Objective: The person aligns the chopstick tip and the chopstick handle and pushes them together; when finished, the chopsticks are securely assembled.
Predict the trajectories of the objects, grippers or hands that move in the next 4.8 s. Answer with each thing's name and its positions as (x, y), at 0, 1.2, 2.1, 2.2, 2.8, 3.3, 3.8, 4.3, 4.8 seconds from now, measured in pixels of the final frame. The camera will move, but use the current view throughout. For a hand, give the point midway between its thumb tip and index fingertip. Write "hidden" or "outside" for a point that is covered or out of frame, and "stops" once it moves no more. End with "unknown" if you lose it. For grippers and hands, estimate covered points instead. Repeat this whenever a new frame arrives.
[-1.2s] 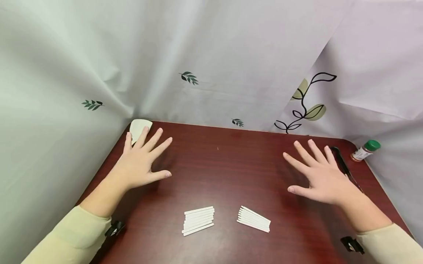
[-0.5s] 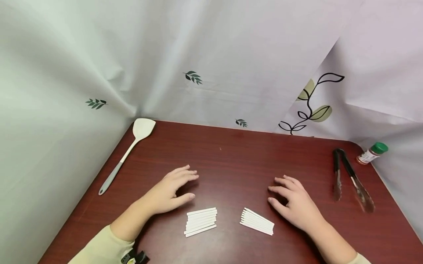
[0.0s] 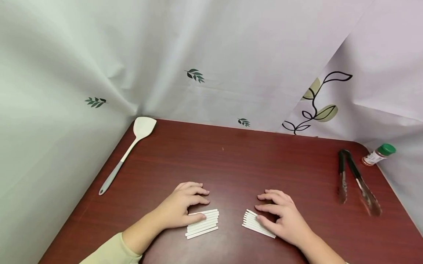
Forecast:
white chopstick handle: (204, 212) (206, 214) (206, 210) (208, 210) (215, 222) (216, 225) (219, 231) (220, 231) (226, 230)
white chopstick tip: (258, 216) (255, 223) (255, 217) (255, 217) (243, 229) (243, 229) (245, 232) (245, 232) (252, 207)
left hand: (204, 213) (208, 220) (211, 215) (212, 216) (218, 226) (220, 230) (222, 237) (224, 238) (227, 242)
right hand: (256, 215) (250, 229) (250, 221) (249, 221) (232, 230) (232, 230) (231, 233) (231, 234) (252, 203)

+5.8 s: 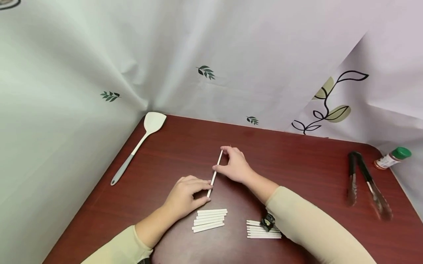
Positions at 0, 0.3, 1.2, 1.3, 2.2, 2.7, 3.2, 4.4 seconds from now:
white chopstick handle: (211, 186) (206, 180) (199, 170) stops
white chopstick tip: (218, 162) (211, 159) (204, 149) stops
left hand: (208, 196) (203, 191) (196, 180) (196, 179) (195, 178) (200, 187) (210, 202) (217, 214)
right hand: (214, 158) (206, 156) (199, 146) (199, 146) (205, 143) (229, 155) (258, 177) (256, 230)

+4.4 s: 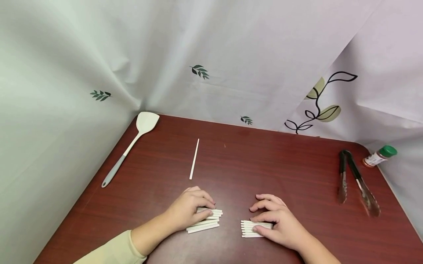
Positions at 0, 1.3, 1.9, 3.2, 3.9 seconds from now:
white chopstick handle: (206, 210) (213, 211) (220, 221) (223, 230) (224, 230)
white chopstick tip: (257, 223) (259, 215) (251, 235) stops
left hand: (211, 214) (216, 214) (222, 228) (227, 239) (227, 238)
right hand: (251, 229) (249, 213) (236, 236) stops

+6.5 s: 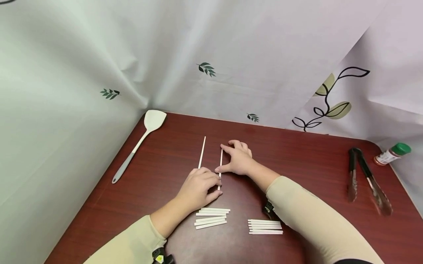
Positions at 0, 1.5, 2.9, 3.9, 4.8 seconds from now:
white chopstick handle: (219, 179) (208, 169) stops
white chopstick tip: (221, 157) (212, 150) stops
left hand: (218, 191) (206, 179) (212, 184) (220, 202) (218, 212)
right hand: (215, 157) (207, 148) (215, 145) (263, 189) (255, 225)

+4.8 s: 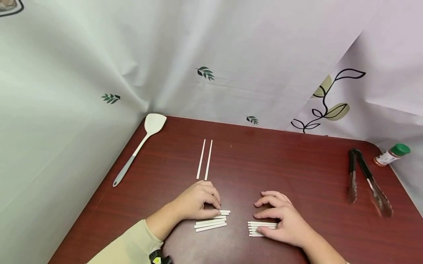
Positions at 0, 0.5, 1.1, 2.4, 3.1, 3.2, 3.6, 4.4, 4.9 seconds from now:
white chopstick handle: (217, 211) (217, 212) (217, 214) (228, 207) (233, 211) (234, 211) (234, 215) stops
white chopstick tip: (264, 223) (264, 223) (265, 218) (268, 211) (262, 217) (261, 218) (259, 221) stops
left hand: (217, 214) (217, 216) (219, 221) (228, 210) (232, 216) (232, 216) (232, 218) (232, 222) (233, 226)
right hand: (254, 227) (255, 229) (256, 223) (255, 213) (250, 219) (250, 220) (249, 223) stops

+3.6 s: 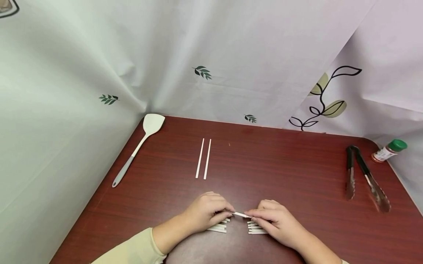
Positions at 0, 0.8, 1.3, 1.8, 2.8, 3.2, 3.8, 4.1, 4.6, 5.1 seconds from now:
white chopstick handle: (233, 213) (234, 214) (234, 216) (234, 214) (240, 204) (234, 204) (224, 195) (222, 189) (216, 177) (213, 170)
white chopstick tip: (258, 219) (259, 218) (259, 219) (260, 216) (266, 190) (251, 178) (230, 169) (225, 164) (218, 155) (215, 150)
left hand: (231, 217) (231, 220) (232, 224) (231, 219) (231, 215) (230, 212) (221, 203) (220, 196) (214, 186) (211, 179)
right hand: (248, 221) (247, 220) (245, 222) (248, 219) (267, 187) (250, 176) (228, 170) (222, 164) (215, 156) (212, 150)

